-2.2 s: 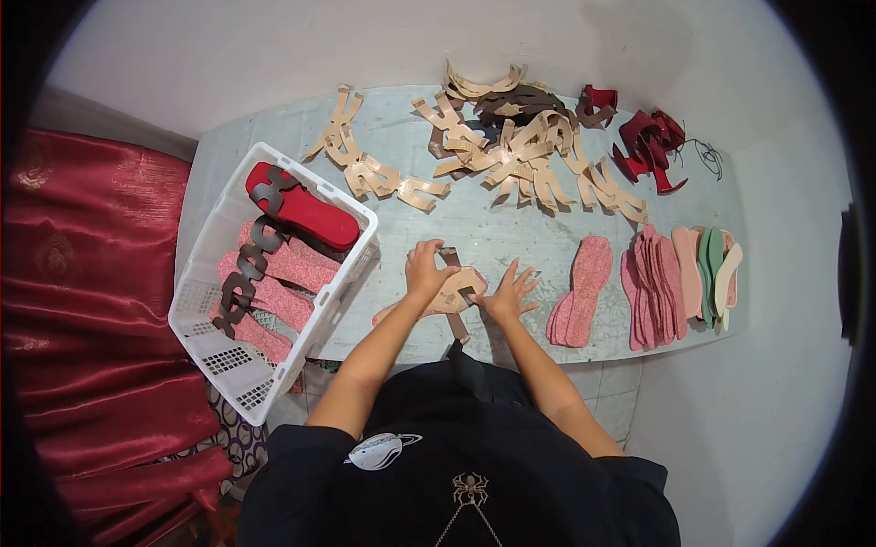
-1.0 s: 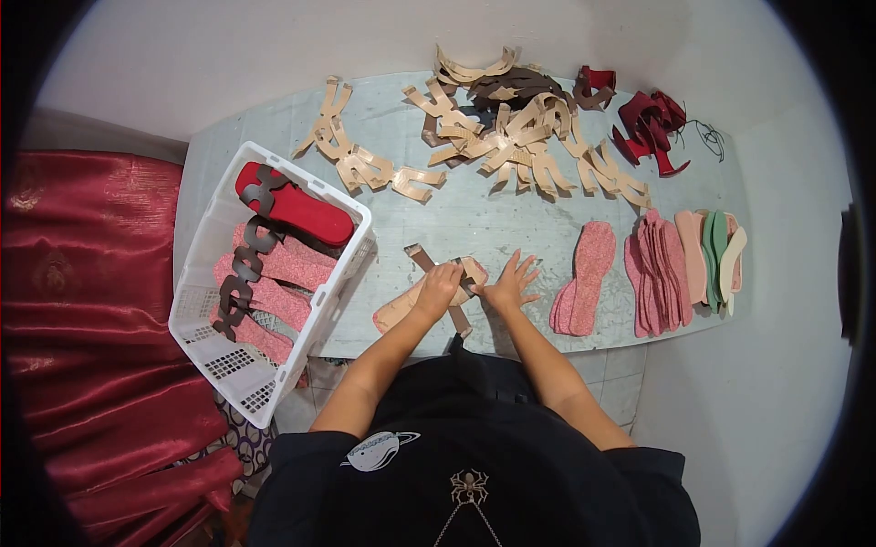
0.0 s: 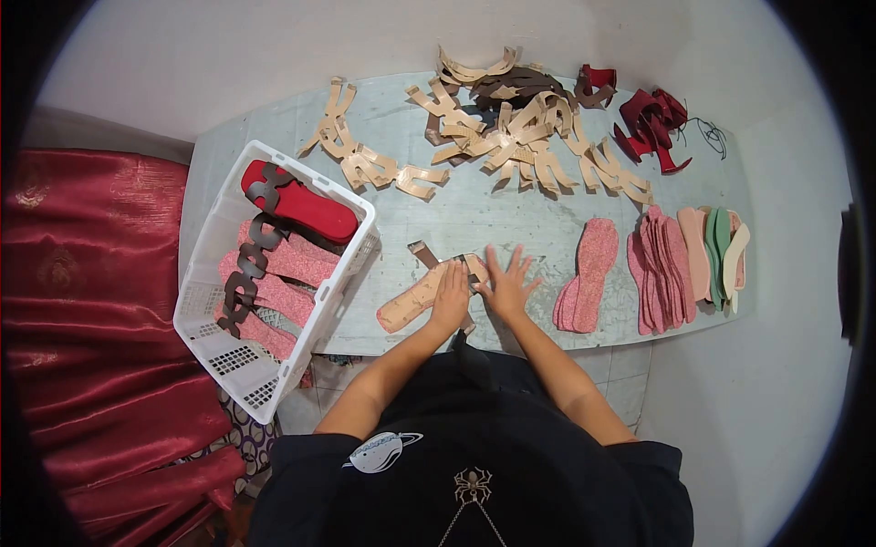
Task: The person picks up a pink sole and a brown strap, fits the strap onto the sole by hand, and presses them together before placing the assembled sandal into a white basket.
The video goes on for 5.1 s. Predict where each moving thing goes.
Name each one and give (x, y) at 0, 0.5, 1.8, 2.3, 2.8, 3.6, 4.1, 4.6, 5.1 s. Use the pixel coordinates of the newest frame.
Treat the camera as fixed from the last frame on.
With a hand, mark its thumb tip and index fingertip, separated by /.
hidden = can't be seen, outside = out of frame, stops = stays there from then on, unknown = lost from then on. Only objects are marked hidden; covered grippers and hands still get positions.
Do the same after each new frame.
pink sole with tan underside: (430, 290) (424, 296) (410, 291) stops
brown strap: (463, 280) (456, 276) (447, 287) (452, 284) (443, 290) stops
left hand: (464, 290)/(463, 264) (473, 309)/(461, 269) (456, 327)/(457, 285) (455, 327)/(454, 286) (442, 354)/(432, 307) (441, 335)/(431, 298) (440, 321)/(433, 275) (453, 315)/(432, 273) (449, 306)/(450, 283)
right hand: (476, 290)/(498, 249) (476, 289)/(469, 266) (464, 306)/(460, 282) stops

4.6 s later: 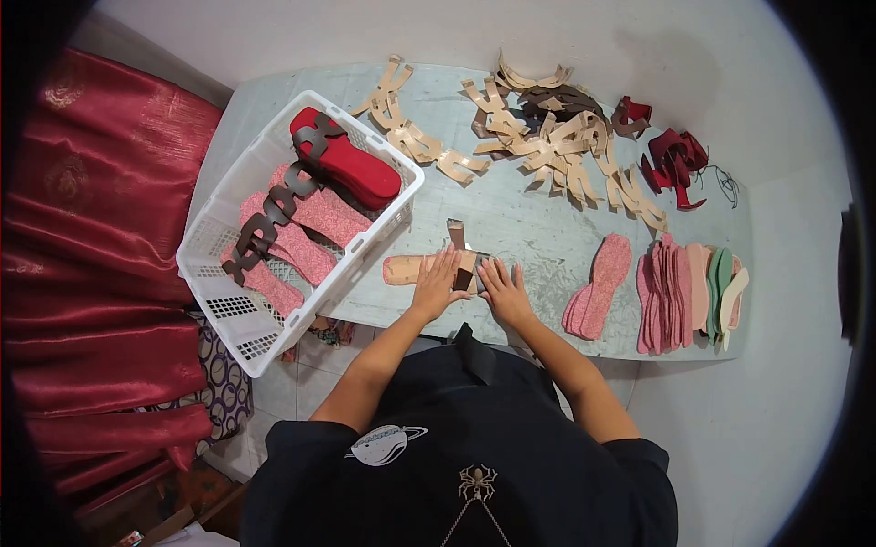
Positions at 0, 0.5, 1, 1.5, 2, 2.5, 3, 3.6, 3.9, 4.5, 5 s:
left hand: (470, 299)/(459, 253) (468, 289)/(473, 267) (467, 283)/(470, 264) (466, 279)/(462, 269) (468, 279)/(464, 269) (465, 276)/(440, 232) (463, 278)/(444, 235) (463, 279)/(457, 246) (466, 279)/(461, 245) stops

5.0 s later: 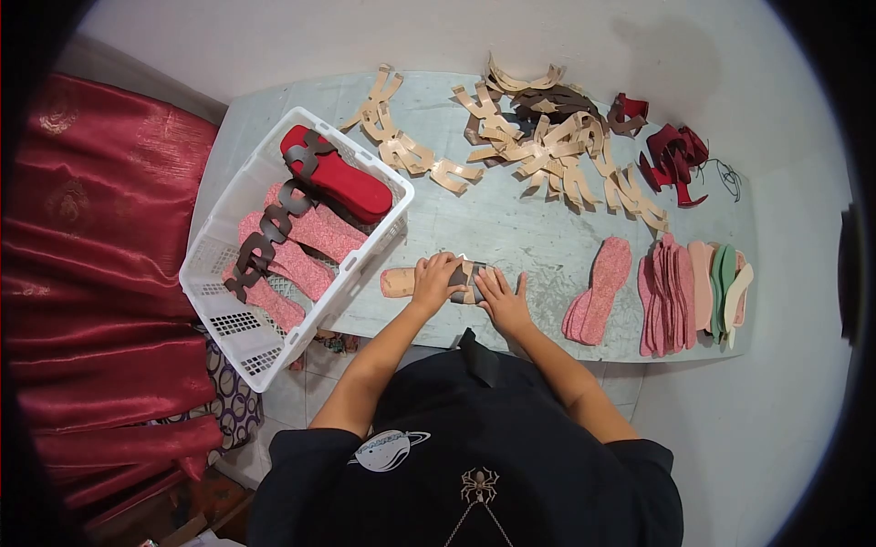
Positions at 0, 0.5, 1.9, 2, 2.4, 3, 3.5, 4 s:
pink sole with tan underside: (437, 282) (435, 282) (433, 281) (433, 280) (429, 278) (431, 270) (424, 276) (407, 325)
brown strap: (464, 279) (467, 280) (467, 280) (467, 280) (468, 274) (473, 273) (466, 284) (457, 329)
left hand: (465, 291)/(461, 259) (464, 291)/(461, 261) (468, 307)/(459, 276) (467, 309)/(459, 275) (469, 301)/(459, 270) (462, 278)/(464, 270) (455, 291)/(463, 278) (443, 337)/(455, 328)

